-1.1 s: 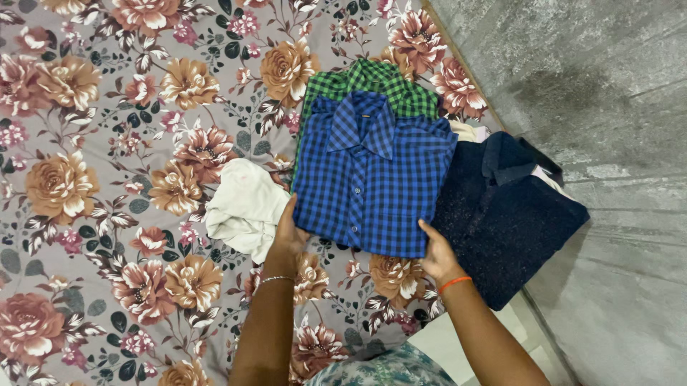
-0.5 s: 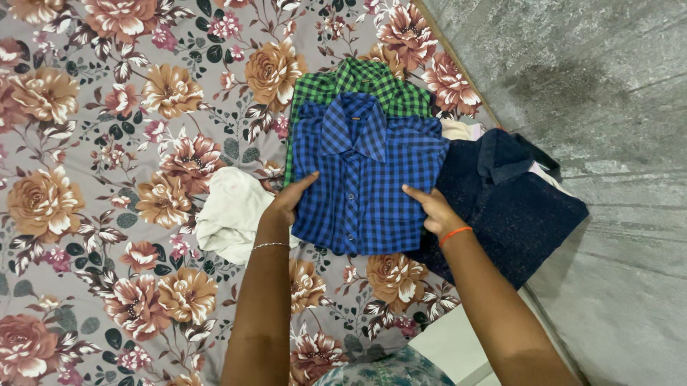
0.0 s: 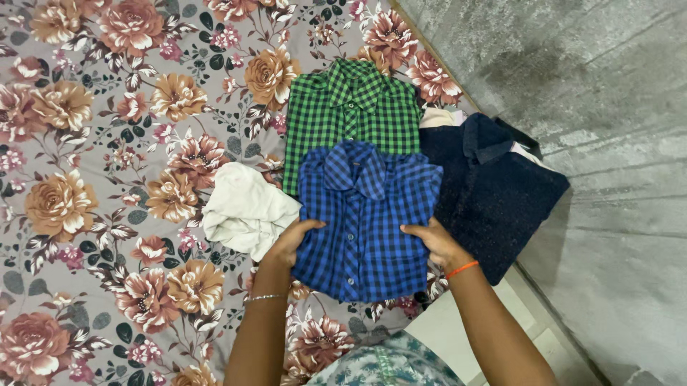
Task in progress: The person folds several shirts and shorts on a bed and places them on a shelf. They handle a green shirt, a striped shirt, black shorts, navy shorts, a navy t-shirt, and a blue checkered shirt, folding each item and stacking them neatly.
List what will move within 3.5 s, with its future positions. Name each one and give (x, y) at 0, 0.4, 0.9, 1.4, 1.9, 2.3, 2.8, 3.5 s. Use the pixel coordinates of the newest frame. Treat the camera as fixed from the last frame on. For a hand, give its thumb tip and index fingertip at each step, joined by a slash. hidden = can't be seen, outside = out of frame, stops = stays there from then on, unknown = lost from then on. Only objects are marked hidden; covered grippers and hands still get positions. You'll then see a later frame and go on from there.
blue checkered shirt: (365, 223) (375, 322) outside outside outside outside hidden outside
left hand: (320, 225)/(325, 224) (322, 318)/(329, 316) outside outside outside outside unknown
right hand: (403, 228)/(403, 217) (423, 330)/(425, 299) outside outside outside outside unknown

